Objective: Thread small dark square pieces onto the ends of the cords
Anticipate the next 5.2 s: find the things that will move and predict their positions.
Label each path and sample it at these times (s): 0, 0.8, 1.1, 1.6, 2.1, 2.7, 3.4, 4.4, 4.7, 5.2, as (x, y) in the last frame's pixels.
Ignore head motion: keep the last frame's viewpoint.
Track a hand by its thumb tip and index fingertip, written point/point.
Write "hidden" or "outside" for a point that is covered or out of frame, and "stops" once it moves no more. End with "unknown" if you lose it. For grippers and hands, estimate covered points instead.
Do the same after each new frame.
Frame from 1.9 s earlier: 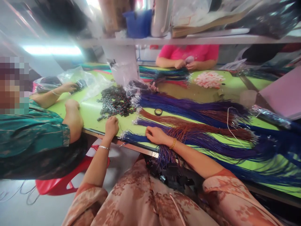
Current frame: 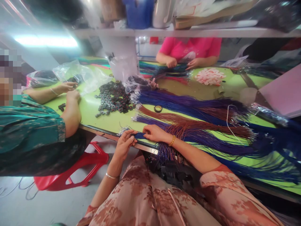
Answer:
small dark square piece: (132, 136) (132, 135) (131, 136) (132, 135) (135, 128) (139, 130) (140, 130) (141, 131) (142, 125) (143, 126)
purple cord: hidden hidden hidden hidden (141, 129) (143, 130) (143, 130) (143, 132) (150, 128) (150, 128)
left hand: (135, 137)/(134, 131) (135, 137)/(133, 129) (135, 137)/(134, 128) (135, 137)/(135, 130) (135, 128)/(136, 124) (138, 130)/(138, 126) (140, 131)/(138, 127) (142, 131)/(139, 128) (143, 126)/(141, 123) (144, 127)/(142, 124)
right hand: (145, 136)/(145, 135) (145, 134)/(144, 136) (144, 134)/(145, 135) (147, 130)/(146, 131) (144, 129)/(144, 130) (144, 132)/(146, 134) (144, 133)/(145, 134) (144, 131)/(144, 133) (148, 116)/(147, 117) (146, 115)/(146, 114)

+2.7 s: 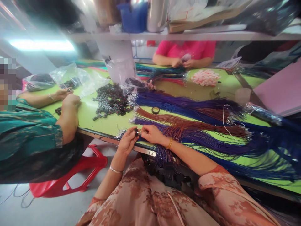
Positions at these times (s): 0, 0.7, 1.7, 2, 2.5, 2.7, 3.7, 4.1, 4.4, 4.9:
purple cord: (141, 132) (141, 132) (141, 134) (148, 130) (148, 130) (148, 130) hidden hidden hidden hidden
brown cord: hidden hidden hidden hidden hidden (138, 113) (144, 128) stops
left hand: (136, 132)/(136, 128) (137, 133)/(136, 129) (140, 133)/(136, 130) (141, 128)/(139, 125) (142, 130)/(140, 126) (142, 130)/(140, 127) (141, 128)/(140, 125) (141, 129)/(140, 125) (143, 130)/(141, 127) (143, 130)/(141, 127)
right hand: (142, 134)/(144, 136) (142, 135)/(143, 137) (142, 133)/(142, 135) (145, 118)/(145, 119) (144, 117)/(144, 116) (140, 116)/(139, 117) (144, 131)/(146, 132) stops

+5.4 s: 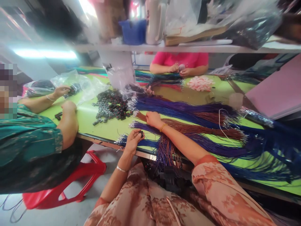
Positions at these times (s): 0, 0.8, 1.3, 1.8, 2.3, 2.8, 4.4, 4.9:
brown cord: hidden hidden (137, 114) (146, 129) (146, 132) (146, 132) hidden hidden
left hand: (142, 134)/(140, 131) (144, 133)/(142, 130) (143, 133)/(141, 130) (143, 133)/(141, 130) (143, 132)/(142, 129) (145, 134)/(143, 130) (107, 125)/(110, 120) (109, 131)/(110, 130)
right hand: (146, 118)/(147, 119) (147, 119)/(148, 118) (139, 115)/(139, 116) (146, 131)/(147, 132) (146, 133)/(148, 135) (147, 133)/(147, 135) (139, 132)/(139, 131) (142, 120)/(143, 120)

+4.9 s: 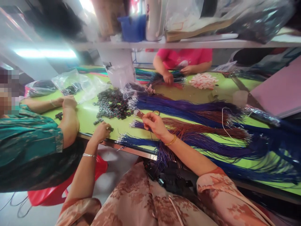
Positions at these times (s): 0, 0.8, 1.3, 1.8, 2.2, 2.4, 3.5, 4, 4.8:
small dark square piece: (111, 129) (134, 131) (134, 132) (136, 135) (136, 137) (135, 132) (137, 132) stops
purple cord: (142, 116) (139, 131) (139, 132) (139, 135) (138, 136) (143, 132) hidden hidden hidden
brown cord: hidden hidden hidden hidden hidden hidden hidden (136, 118) (142, 131)
left hand: (109, 130)/(111, 129) (134, 130)/(135, 125) (134, 132)/(136, 127) (136, 134)/(135, 131) (137, 135)/(135, 132) (135, 132)/(134, 128) (137, 132)/(136, 129) stops
right hand: (142, 120)/(144, 119) (140, 134)/(141, 135) (139, 135)/(141, 136) (139, 136)/(140, 138) (138, 137)/(139, 139) (144, 125)/(144, 126) (142, 122)/(143, 121) (137, 119)/(137, 120) (142, 134)/(143, 134)

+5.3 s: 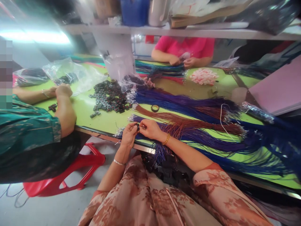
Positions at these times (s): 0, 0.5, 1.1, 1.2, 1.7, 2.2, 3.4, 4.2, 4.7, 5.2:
brown cord: hidden hidden hidden hidden hidden (143, 118) (142, 125) (141, 126) hidden hidden
left hand: (138, 126)/(136, 124) (137, 126)/(135, 123) (138, 126)/(136, 123) (138, 127)/(137, 124) (138, 126)/(136, 124) (136, 125)/(136, 123) (136, 126)/(136, 123) (139, 127)/(138, 124) (161, 155)/(167, 151) (132, 131)/(133, 122)
right hand: (141, 128)/(141, 128) (141, 127)/(142, 128) (140, 127)/(142, 129) (140, 128)/(141, 129) (140, 128)/(141, 129) (143, 119)/(145, 119) (141, 126)/(144, 131) (142, 126)/(143, 131) (143, 122)/(143, 125) (137, 133)/(137, 134)

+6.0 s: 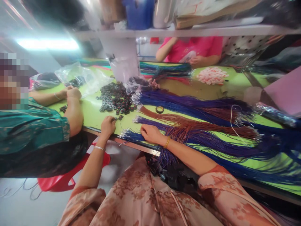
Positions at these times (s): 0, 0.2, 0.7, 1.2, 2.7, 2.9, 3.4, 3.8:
small dark square piece: (115, 119) (113, 119) (135, 129) (137, 129) (139, 130) (138, 130) (139, 128) (141, 126)
left hand: (115, 121)/(115, 118) (115, 121)/(113, 118) (134, 129)/(134, 123) (137, 128)/(138, 122) (140, 130)/(139, 125) (139, 130)/(138, 125) (139, 129)/(139, 124) (141, 127)/(141, 123)
right hand: (143, 131)/(142, 132) (143, 129)/(141, 130) (142, 131)/(143, 131) (143, 131)/(144, 131) (142, 132)/(142, 133) (142, 132)/(142, 133) (148, 120)/(148, 120) (149, 119)/(149, 119)

